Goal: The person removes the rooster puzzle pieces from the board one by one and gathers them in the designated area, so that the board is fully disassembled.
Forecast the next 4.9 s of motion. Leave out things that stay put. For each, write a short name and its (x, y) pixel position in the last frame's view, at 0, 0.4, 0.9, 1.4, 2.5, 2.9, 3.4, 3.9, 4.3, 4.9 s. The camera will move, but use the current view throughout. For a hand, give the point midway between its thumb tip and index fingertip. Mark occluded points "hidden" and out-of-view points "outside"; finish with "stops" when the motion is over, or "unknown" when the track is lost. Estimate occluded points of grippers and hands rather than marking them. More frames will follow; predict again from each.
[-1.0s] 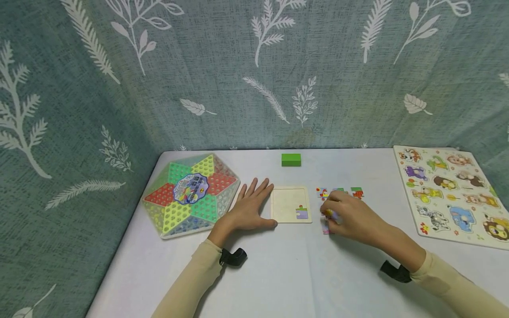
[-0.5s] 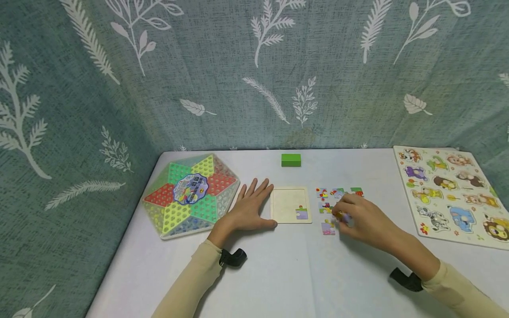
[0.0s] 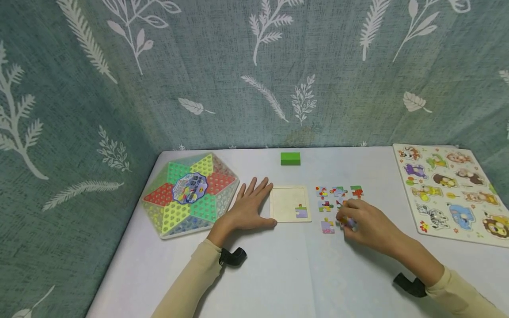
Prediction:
green and purple corner jigsaw piece: (301, 212) (301, 212) (301, 212) (301, 212) (301, 212) (301, 212) (301, 212) (301, 213) (302, 212) (322, 210)
right hand: (333, 225) (336, 227) (335, 228) (332, 222) (293, 212) (290, 215) (289, 213) (290, 213) (290, 212) (308, 211)

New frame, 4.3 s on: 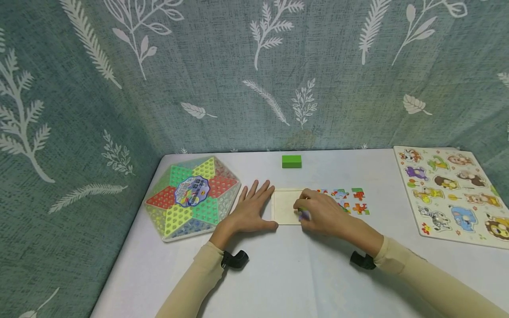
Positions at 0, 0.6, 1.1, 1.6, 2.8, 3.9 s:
green and purple corner jigsaw piece: (304, 214) (323, 212) (339, 213) (355, 216) (371, 226) (370, 228)
right hand: (291, 214) (310, 213) (325, 213) (341, 216) (357, 225) (356, 230)

